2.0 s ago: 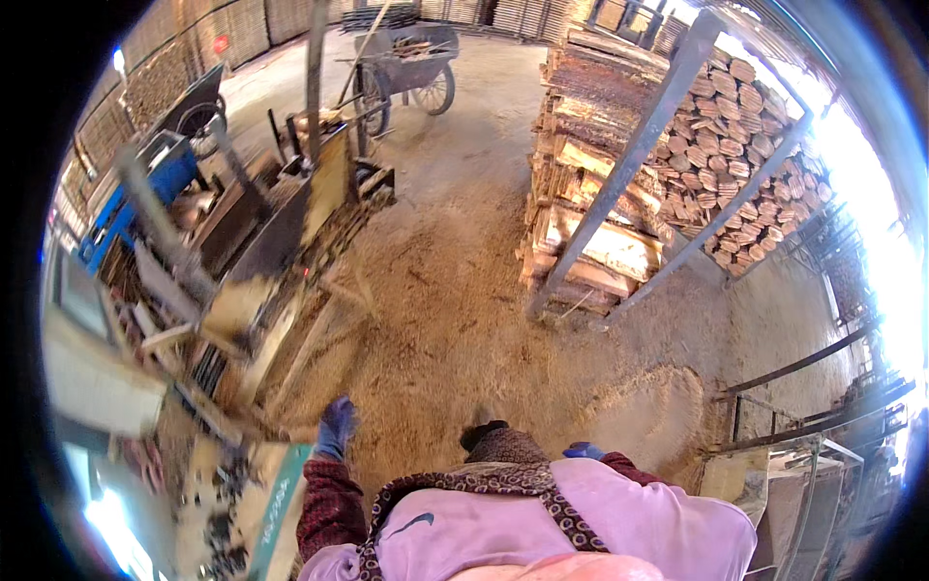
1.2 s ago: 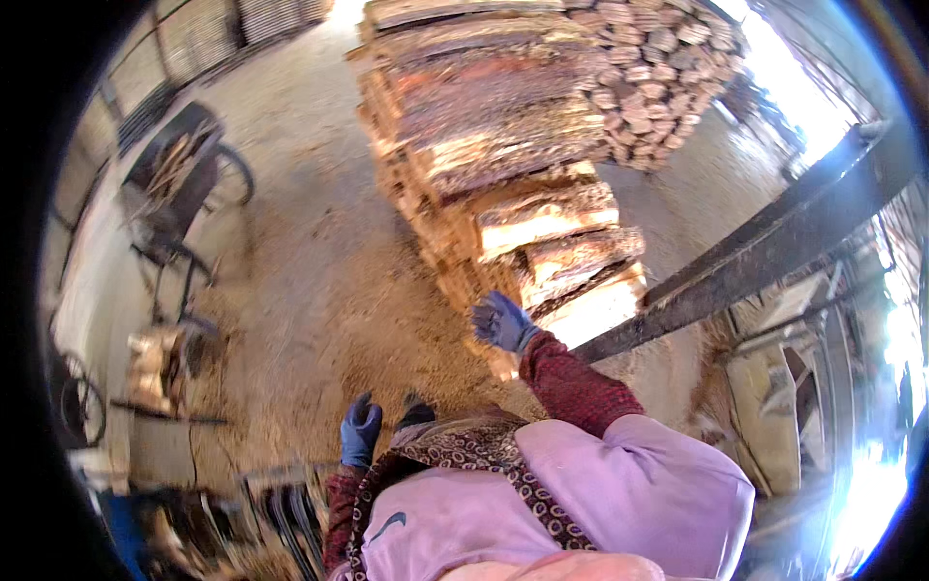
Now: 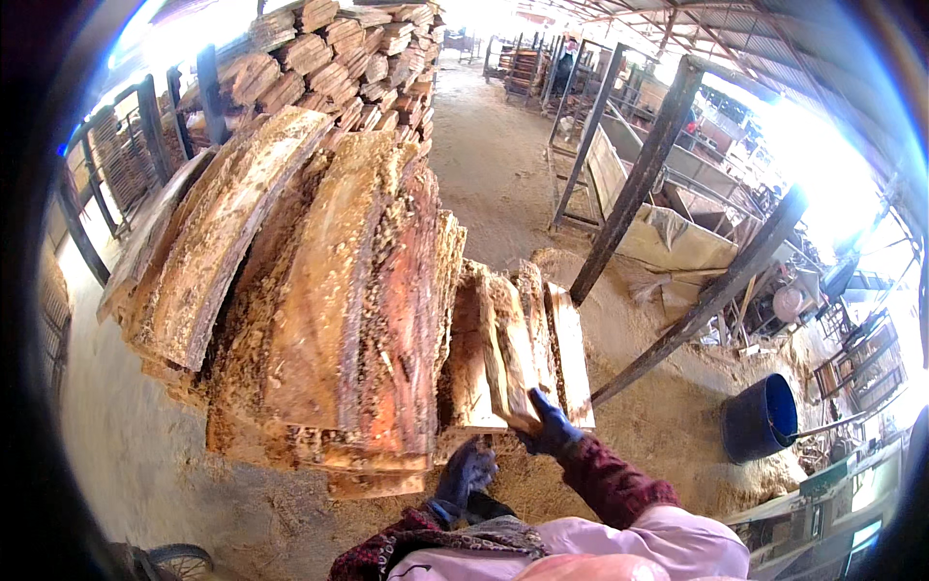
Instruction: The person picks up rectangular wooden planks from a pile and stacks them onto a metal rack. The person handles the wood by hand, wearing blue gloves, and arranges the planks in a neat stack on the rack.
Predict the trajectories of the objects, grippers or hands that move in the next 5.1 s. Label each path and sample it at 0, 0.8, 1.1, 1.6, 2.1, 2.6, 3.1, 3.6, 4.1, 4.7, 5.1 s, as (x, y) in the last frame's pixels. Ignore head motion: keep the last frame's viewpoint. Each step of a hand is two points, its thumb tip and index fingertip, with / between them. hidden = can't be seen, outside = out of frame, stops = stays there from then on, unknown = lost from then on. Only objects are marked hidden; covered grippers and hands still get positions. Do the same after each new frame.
orange-striped plank with bark edges: (508, 349) (622, 540) outside outside outside outside outside hidden hidden hidden hidden
narrow bark-covered strip: (536, 327) (536, 327) (536, 327) (536, 327) (536, 327) (536, 327) (536, 327) (539, 325) (545, 335) (578, 410) (578, 412)
left hand: (472, 445)/(475, 435) (593, 525)/(604, 523) outside outside outside outside/(484, 562) (445, 569)/(445, 549) (460, 521)/(456, 499) (479, 506)/(472, 487) (418, 531)/(416, 510) (467, 478)/(462, 456)
right hand: (532, 404)/(512, 408) outside outside outside outside outside (533, 545)/(542, 526) (533, 376)/(558, 366) (557, 381)/(555, 379) (574, 454)/(570, 455) (496, 431)/(490, 437)

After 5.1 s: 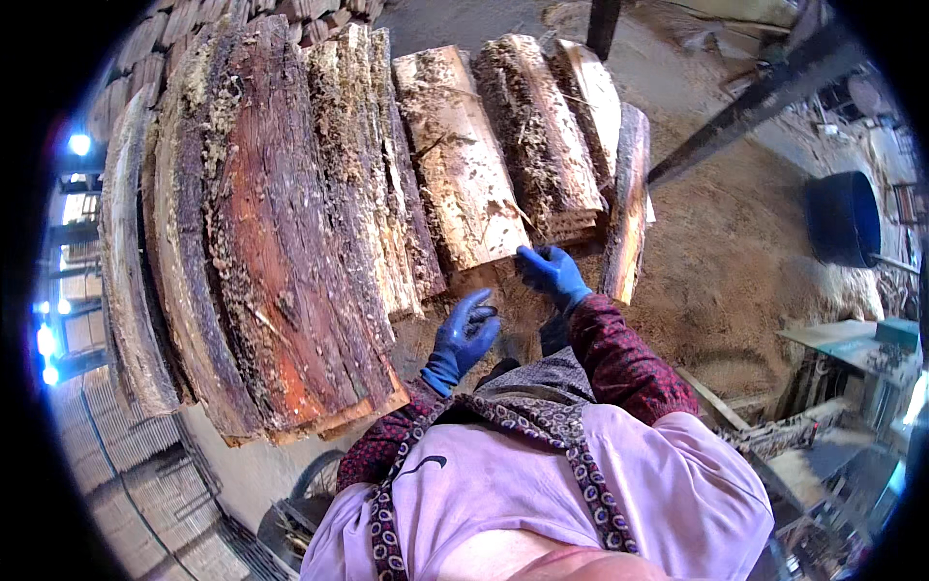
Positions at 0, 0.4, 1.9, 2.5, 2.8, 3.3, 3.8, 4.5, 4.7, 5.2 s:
wide pale plank: (460, 157) (454, 154) outside outside outside hidden hidden hidden hidden hidden
tan plank with grey edge: (189, 232) (189, 232) (189, 232) (189, 232) (189, 232) (210, 262) outside (790, 509) (782, 491) (782, 491)
reddish bark slab: (283, 232) (283, 232) (283, 232) (283, 232) (283, 232) (283, 232) (283, 232) (283, 232) (283, 232) (284, 193)
left hand: (494, 324)/(485, 296) (487, 339)/(481, 318) outside/(707, 564) (467, 461)/(458, 441) (277, 475)/(234, 462) (218, 404)/(202, 371) (333, 398)/(304, 327) (296, 245)/(273, 201) (327, 308)/(268, 250) (329, 402)/(263, 362)
right hand: (519, 254)/(520, 257) (505, 236)/(487, 240) (697, 562)/(711, 553) (684, 456)/(710, 433) (284, 423)/(280, 351) (186, 305)/(205, 238) outside (765, 500)/(771, 496) (761, 478)/(777, 482) (262, 252)/(335, 149)

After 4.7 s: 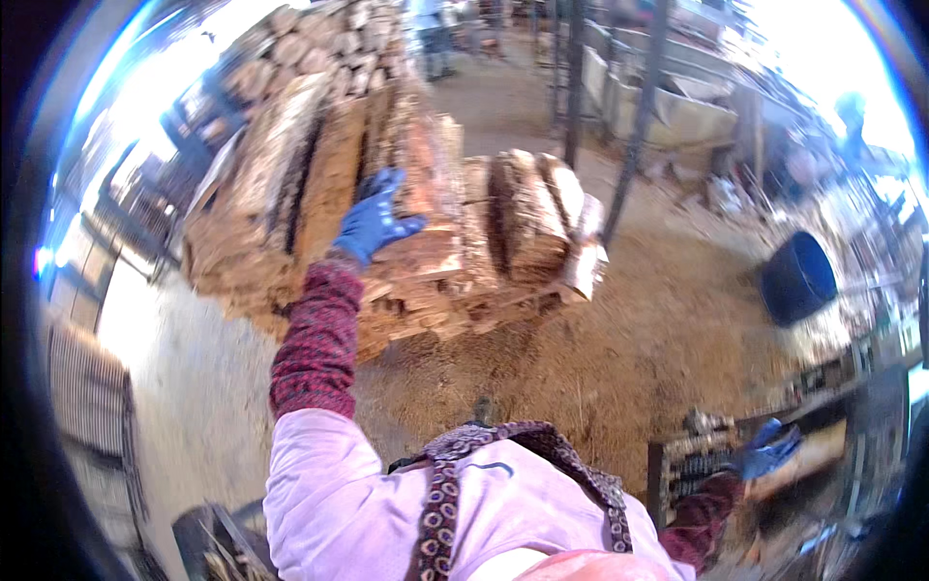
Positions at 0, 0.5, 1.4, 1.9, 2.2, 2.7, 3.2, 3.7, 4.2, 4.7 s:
reddish bark slab: (421, 174) (414, 139) (588, 266) (582, 255) (593, 224) (595, 236) stops
wide sawdust-covered plank: hidden hidden (451, 150) (451, 150) (451, 150) (407, 150) (422, 186) (454, 226) (713, 434) (798, 472)
left hand: (419, 219)/(400, 170) (429, 227)/(410, 177) (412, 214)/(405, 191) (402, 218)/(395, 199) (402, 216)/(396, 198) (414, 215)/(401, 184) (406, 275)/(395, 226) (348, 316)/(330, 261) (674, 482)/(683, 473) (604, 462)/(617, 445)
right hand: (768, 405)/(786, 406) (418, 151)/(460, 137) (594, 277)/(589, 271) (598, 255)/(594, 256) (571, 259)/(584, 249) (449, 181)/(442, 175) (444, 213)/(456, 208) (496, 242)/(474, 223) (683, 512)/(714, 490) (772, 447)/(776, 438)

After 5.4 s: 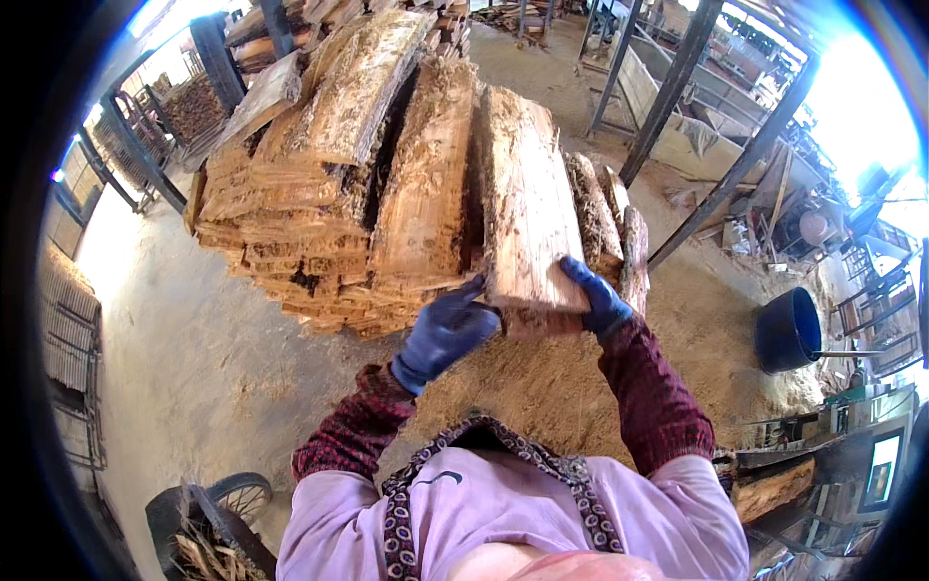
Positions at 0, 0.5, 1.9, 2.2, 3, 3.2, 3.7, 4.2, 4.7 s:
pale plank with bark edge: (530, 203) (655, 330) (787, 494) (787, 494) hidden hidden hidden hidden hidden
thin orange-brown plank: (428, 167) (428, 167) (452, 166) (520, 247) (784, 494) (786, 477) stops
thick bark-edged plank: (525, 172) (525, 172) (525, 172) (525, 172) (525, 172) (525, 172) (518, 169) (528, 162) (608, 266)
left hand: (489, 319)/(497, 302) (637, 302)/(657, 312) (404, 234)/(416, 221) (511, 255)/(525, 239) (733, 499)/(770, 456) (646, 397)/(655, 349) (524, 290)/(532, 252) (525, 261)/(528, 239) (585, 253)/(605, 255)
right hand: (566, 259)/(543, 259) (666, 401)/(664, 379) (482, 202)/(466, 206) (567, 326)/(531, 329) (773, 507)/(774, 504) (762, 446)/(781, 450) (519, 263)/(550, 208) (548, 204)/(544, 207) (646, 374)/(656, 338)

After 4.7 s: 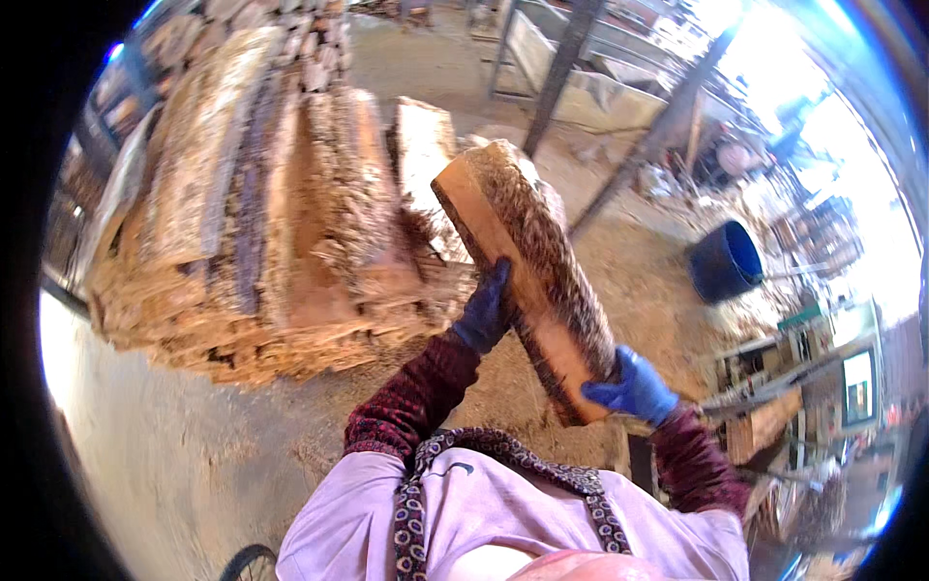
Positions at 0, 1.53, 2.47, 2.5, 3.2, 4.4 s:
thick bark-edged plank: (525, 276) (765, 378) hidden hidden hidden hidden
rough brown plank: (348, 196) (474, 207) (792, 428) (785, 421) stops
narrow reddish slab: hidden hidden (673, 352) (664, 352) (543, 237) (547, 227)
cream plank with dark edge: (428, 167) (428, 167) (428, 167) (428, 167) (428, 167) (590, 302)
left hand: (496, 262)/(520, 256) (422, 267)/(434, 271) (667, 403)/(673, 387) (660, 402)/(665, 387) (562, 301)/(559, 281) (605, 270)/(627, 277)
right hand: (592, 386)/(595, 343) (544, 272)/(540, 279) (781, 437)/(780, 432) (782, 432)/(781, 428) (613, 281)/(623, 259) (640, 411)/(652, 373)

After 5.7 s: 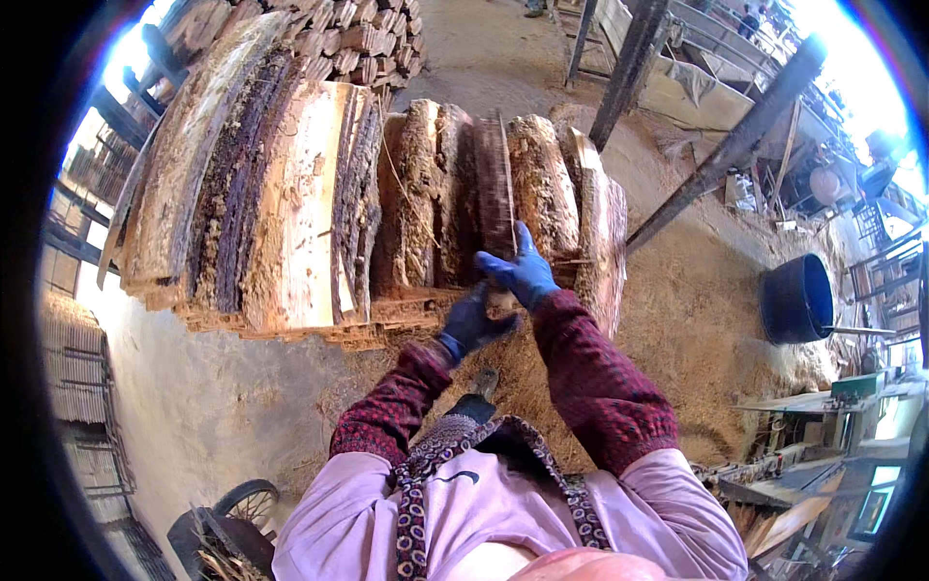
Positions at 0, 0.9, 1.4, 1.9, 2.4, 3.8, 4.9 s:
orange plank with dark stripe: (496, 196) (756, 498) (794, 524) (760, 543) hidden hidden hidden
purplish bark slab: (456, 196) (456, 196) (456, 196) (456, 196) (458, 173) (607, 255) (553, 185)
flat brown plank with splinter: (417, 196) (417, 196) (417, 196) (417, 196) (417, 196) (417, 196) (473, 206)
left hand: (514, 317)/(497, 283) (717, 442)/(730, 406) (686, 536)/(716, 505) (464, 306)/(443, 270) (437, 289)/(421, 252) (485, 325)/(483, 317) (456, 254)/(471, 251)
right hand: (484, 260)/(524, 227) (658, 532)/(724, 517) (808, 527)/(807, 520) (569, 332)/(584, 296) (430, 264)/(474, 230) (592, 319)/(601, 303) (487, 219)/(489, 206)

